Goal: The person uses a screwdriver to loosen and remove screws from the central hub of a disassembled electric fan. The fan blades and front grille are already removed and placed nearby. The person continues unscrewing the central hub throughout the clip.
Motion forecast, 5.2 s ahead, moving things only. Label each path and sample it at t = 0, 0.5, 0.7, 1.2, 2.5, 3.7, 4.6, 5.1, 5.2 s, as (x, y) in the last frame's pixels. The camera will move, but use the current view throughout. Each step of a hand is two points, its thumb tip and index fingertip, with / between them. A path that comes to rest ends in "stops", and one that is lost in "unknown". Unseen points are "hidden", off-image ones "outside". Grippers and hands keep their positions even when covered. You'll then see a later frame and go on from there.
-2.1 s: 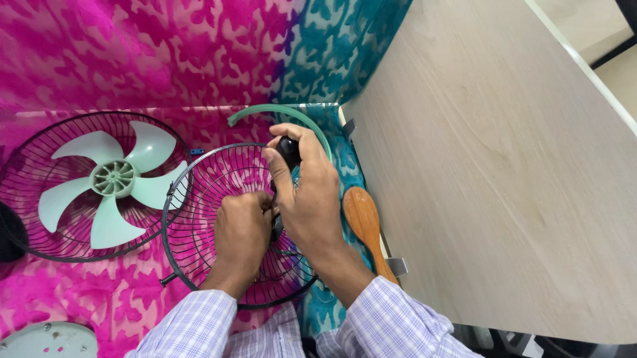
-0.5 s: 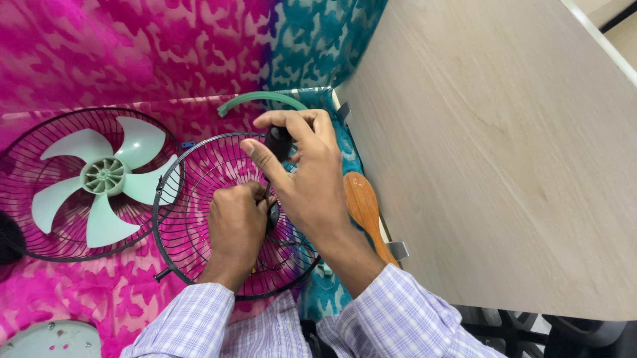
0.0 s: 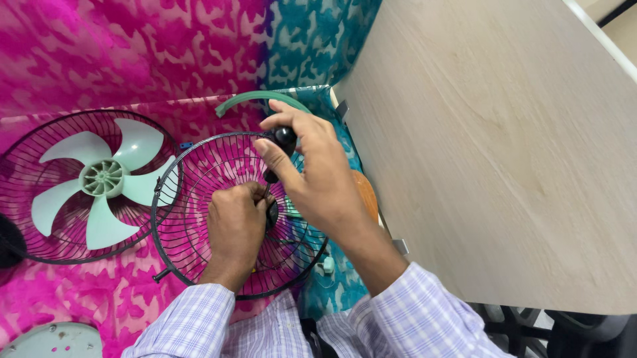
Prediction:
left hand: (270, 196)/(267, 193) (271, 196)/(264, 191) (271, 194)/(267, 190) (274, 198)/(264, 191) (275, 188)/(269, 182) (273, 183)/(271, 149) (280, 181)/(264, 163) (278, 180)/(263, 167) (281, 185)/(267, 167)
right hand: (258, 146)/(265, 123) (251, 148)/(248, 121) (242, 155)/(259, 104) (260, 151)/(258, 136) (264, 153)/(260, 105) (266, 154)/(255, 125) (257, 160)/(258, 131) (256, 166)/(254, 127) (254, 166)/(251, 131)

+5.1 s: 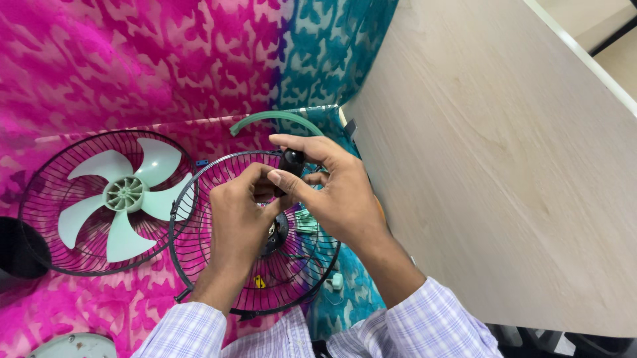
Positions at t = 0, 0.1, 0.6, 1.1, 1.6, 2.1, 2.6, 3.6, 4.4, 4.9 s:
left hand: (293, 192)/(279, 179) (296, 196)/(283, 179) (296, 200)/(286, 180) (286, 199)/(281, 187) (283, 203)/(279, 199) (281, 209)/(278, 201) (286, 212)/(275, 208) (276, 213)/(273, 211) (269, 212)/(266, 205) (265, 213)/(260, 210)
right hand: (276, 178)/(274, 141) (274, 177)/(271, 145) (280, 174)/(281, 138) (277, 179)/(276, 152) (276, 174)/(280, 146) (283, 166)/(285, 144) (286, 173)/(289, 143) (281, 166)/(287, 128) (263, 167)/(277, 145) (279, 162)/(279, 125)

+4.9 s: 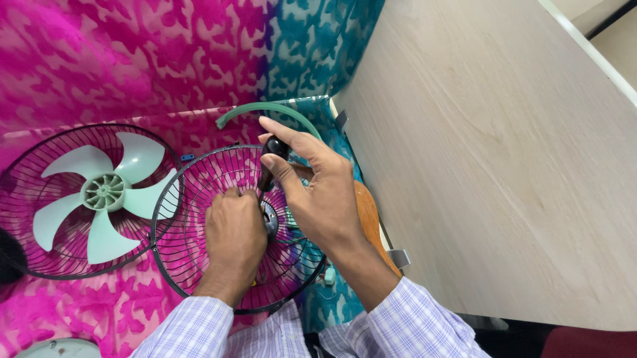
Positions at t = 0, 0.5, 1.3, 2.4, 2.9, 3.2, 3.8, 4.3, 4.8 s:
black-handled screwdriver: (269, 171) (260, 173) (262, 171) (255, 180) (269, 176) (262, 171) (259, 172) (270, 173) (262, 174)
right hand: (263, 158)/(263, 119) (254, 166)/(255, 136) (247, 161)/(257, 131) (248, 178)/(235, 149) (257, 168)/(267, 138) (266, 164)/(255, 123) (249, 162)/(246, 133) (248, 167)/(270, 131) (233, 157)/(256, 127)

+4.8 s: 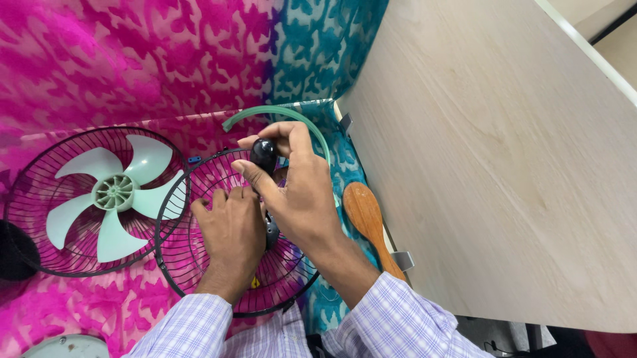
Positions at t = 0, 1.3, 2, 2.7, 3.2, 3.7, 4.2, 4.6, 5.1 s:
black-handled screwdriver: (262, 175) (259, 173) (252, 173) (247, 168) (256, 170) (255, 172) (254, 172) (249, 176) (259, 177)
left hand: (261, 203)/(247, 198) (265, 209)/(248, 202) (259, 207)/(247, 198) (254, 207)/(250, 209) (263, 208)/(254, 203) (267, 208)/(252, 207) (264, 209)/(250, 207) (266, 212)/(256, 214) (266, 207)/(249, 199)
right hand: (233, 158)/(256, 129) (246, 159)/(259, 134) (239, 165)/(237, 123) (239, 172)/(241, 123) (245, 166)/(242, 128) (248, 162)/(240, 138) (238, 169)/(244, 122) (236, 174)/(225, 133) (238, 171)/(256, 120)

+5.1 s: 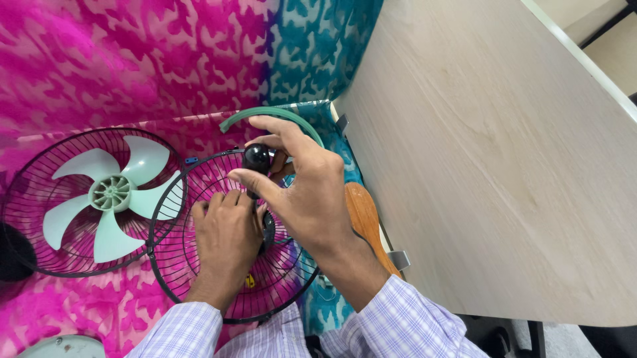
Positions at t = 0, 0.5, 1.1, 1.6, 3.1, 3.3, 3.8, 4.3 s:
right hand: (234, 174)/(252, 122) (228, 183)/(236, 157) (243, 173)/(236, 127) (241, 179)/(227, 138) (261, 166)/(253, 130) (255, 171)/(253, 130) (234, 188)/(243, 153) (232, 182)/(234, 145)

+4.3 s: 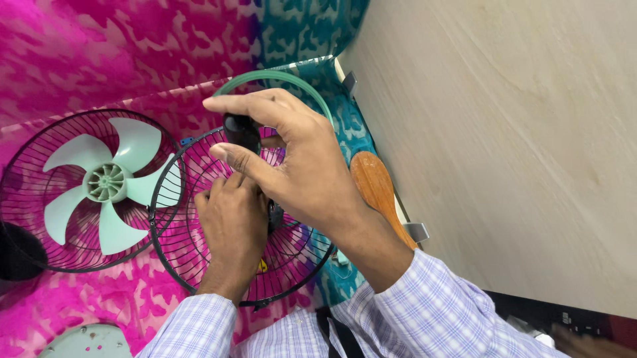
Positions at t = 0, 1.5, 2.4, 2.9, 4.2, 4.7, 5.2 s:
black-handled screwdriver: (246, 149) (260, 150) (242, 159) (250, 156) (238, 155) (251, 150) (259, 146)
left hand: (262, 187)/(257, 184) (269, 185)/(260, 180) (264, 194)/(264, 195) (253, 187)/(248, 181) (258, 190)/(248, 182) (266, 189)/(258, 174) (268, 197)/(257, 184)
right hand: (216, 153)/(213, 105) (233, 150)/(232, 87) (210, 160)/(210, 119) (224, 158)/(211, 113) (233, 162)/(212, 111) (230, 151)/(244, 111) (226, 145)/(241, 72)

